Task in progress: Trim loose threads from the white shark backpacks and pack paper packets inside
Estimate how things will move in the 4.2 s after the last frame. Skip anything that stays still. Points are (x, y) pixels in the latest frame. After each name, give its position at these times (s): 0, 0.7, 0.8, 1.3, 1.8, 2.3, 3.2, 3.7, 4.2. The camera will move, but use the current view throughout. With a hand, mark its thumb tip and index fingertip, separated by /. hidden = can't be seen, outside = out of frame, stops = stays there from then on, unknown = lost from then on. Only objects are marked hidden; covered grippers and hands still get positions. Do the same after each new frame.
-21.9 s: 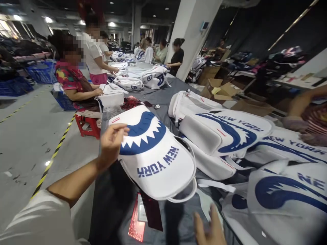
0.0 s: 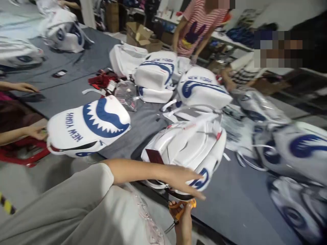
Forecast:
white shark backpack: (184, 153) (210, 176) (211, 179) (216, 182) (207, 180) (205, 177) (215, 178) (215, 176) (217, 171)
orange thread-trimming tool: (181, 208) (265, 209) (257, 198) (243, 185) (240, 185) (297, 241) outside (210, 230) (219, 228)
left hand: (203, 199)/(205, 179) (186, 183)/(183, 164) (185, 182)/(181, 164) (187, 178)/(185, 180) (185, 177)/(178, 170) (213, 217)/(212, 202) (213, 198)/(203, 184) (184, 167)/(191, 175) (184, 162)/(196, 175)
right hand: (187, 200)/(178, 201) (281, 213)/(260, 214) (260, 194)/(253, 201) (244, 193)/(247, 200) (240, 188)/(243, 196) (299, 234)/outside outside (209, 237)/(209, 235) (220, 236)/(215, 232)

